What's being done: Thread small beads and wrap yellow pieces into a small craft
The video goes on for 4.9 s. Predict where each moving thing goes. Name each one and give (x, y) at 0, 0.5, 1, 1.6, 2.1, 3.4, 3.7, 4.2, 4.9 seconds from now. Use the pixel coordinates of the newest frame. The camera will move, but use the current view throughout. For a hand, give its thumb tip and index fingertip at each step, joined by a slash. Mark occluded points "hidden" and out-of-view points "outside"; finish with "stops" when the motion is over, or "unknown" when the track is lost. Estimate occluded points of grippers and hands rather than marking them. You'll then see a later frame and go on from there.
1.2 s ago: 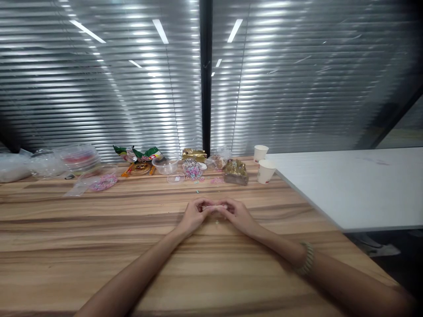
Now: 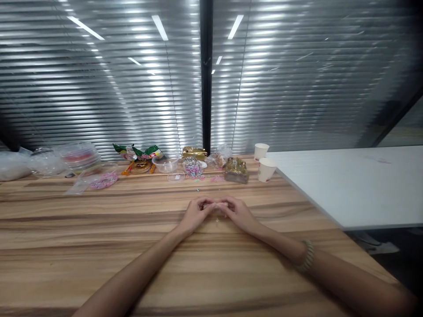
left hand: (217, 205)/(218, 205) (216, 204)/(218, 206) (216, 205)/(219, 205) (216, 205)/(219, 206) (215, 205)/(217, 204) (215, 204)/(217, 203) (214, 204)/(214, 200) (215, 204)/(217, 202) (213, 204)/(212, 200)

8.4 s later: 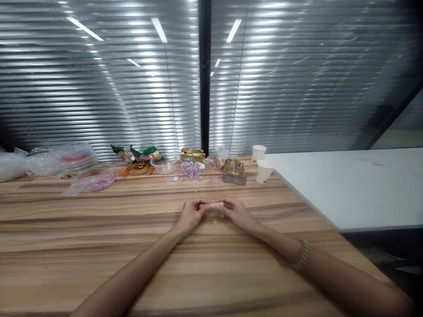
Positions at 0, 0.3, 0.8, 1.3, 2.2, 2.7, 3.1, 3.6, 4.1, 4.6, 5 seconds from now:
pale pink wrapped craft stick: (212, 205) (212, 206) (211, 203) (211, 204) (214, 201) (214, 202) (212, 206) (141, 208) outside hidden hidden
bunch of yellow strips: hidden hidden (339, 178) (339, 178) (337, 176) (316, 179) (301, 182) (227, 198) (225, 201) (228, 204) (229, 202)
left hand: (212, 205)/(213, 206) (212, 205)/(213, 207) (209, 203)/(208, 203) (211, 205)/(212, 203) (209, 203)/(209, 201) (210, 204)/(210, 203) (211, 206)/(210, 203) (138, 210)/(139, 208) (102, 209)/(104, 206) (197, 190)/(196, 191) (209, 210)/(208, 210)
right hand: (217, 207)/(213, 205) (217, 206)/(213, 207) (219, 204)/(217, 203) (219, 204)/(217, 206) (327, 185)/(332, 179) unknown

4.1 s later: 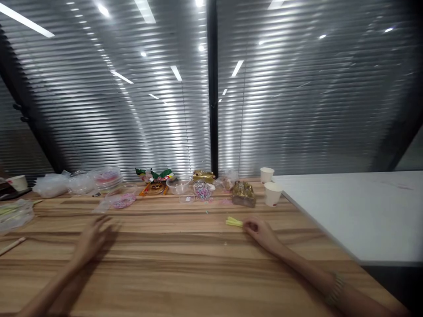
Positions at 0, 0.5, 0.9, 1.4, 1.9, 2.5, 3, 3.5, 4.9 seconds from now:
small silvery bead on thread: (207, 212) hidden hidden hidden hidden (220, 230) (221, 231) (220, 230) hidden
left hand: (129, 225)/(130, 222) (209, 211)/(208, 212) (221, 231)/(219, 232) (218, 229)/(216, 226) (221, 232)/(218, 228) (221, 232)/(219, 229) (221, 233)/(217, 230) (221, 233)/(218, 229) (222, 234)/(224, 235)
right hand: (248, 228)/(243, 228) (243, 229)/(238, 222) (247, 230)/(240, 229) (220, 233)/(223, 232) (222, 233)/(224, 236) (225, 232)/(225, 234) (225, 233)/(227, 239) (226, 234)/(226, 238) (224, 229)/(225, 233)

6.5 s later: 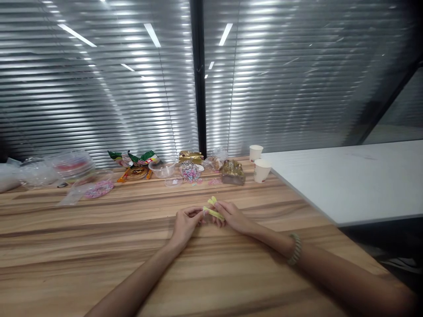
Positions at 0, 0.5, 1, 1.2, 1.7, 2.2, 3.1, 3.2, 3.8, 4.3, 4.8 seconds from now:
bunch of yellow strips: (212, 208) (208, 209) (209, 208) (209, 211) (207, 212) (207, 212) (213, 203) (214, 202) (211, 210) (207, 215) (207, 220)
left hand: (207, 211)/(209, 208) (207, 211)/(208, 210) (206, 213)/(206, 202) (208, 215)/(209, 205) (207, 213)/(206, 212) (209, 215)/(209, 209) (213, 220)/(217, 221) (215, 225)/(219, 226) (206, 211)/(206, 218) (205, 208)/(206, 210) (202, 206)/(201, 207)
right hand: (214, 204)/(211, 216) (211, 212)/(210, 223) (212, 214)/(207, 222) (212, 217)/(207, 226) (211, 220)/(207, 218) (214, 219)/(207, 216) (217, 206)/(218, 213) (218, 206)/(219, 213) (216, 214)/(215, 217) (214, 218)/(210, 219) (214, 220)/(212, 225)

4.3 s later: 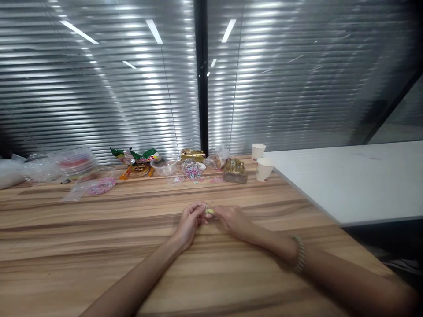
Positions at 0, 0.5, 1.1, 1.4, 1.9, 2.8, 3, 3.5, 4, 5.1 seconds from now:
bunch of yellow strips: (210, 212) (209, 218) (210, 211) (219, 208) (218, 205) (226, 193) (225, 198) (223, 203) (223, 205) (222, 207)
left hand: (208, 206)/(209, 207) (204, 204)/(203, 204) (212, 212)/(211, 208) (210, 211)/(209, 208) (213, 211)/(217, 210) (215, 211)/(218, 203) (211, 207)/(213, 201) (211, 210)/(213, 207) (212, 209)/(212, 203) (211, 209)/(209, 204)
right hand: (216, 216)/(212, 217) (216, 218)/(214, 222) (215, 216)/(210, 216) (215, 211)/(211, 207) (218, 204)/(215, 205) (224, 196)/(222, 199) (219, 201)/(219, 202) (215, 209)/(213, 208) (217, 208)/(220, 214) (215, 211)/(212, 211)

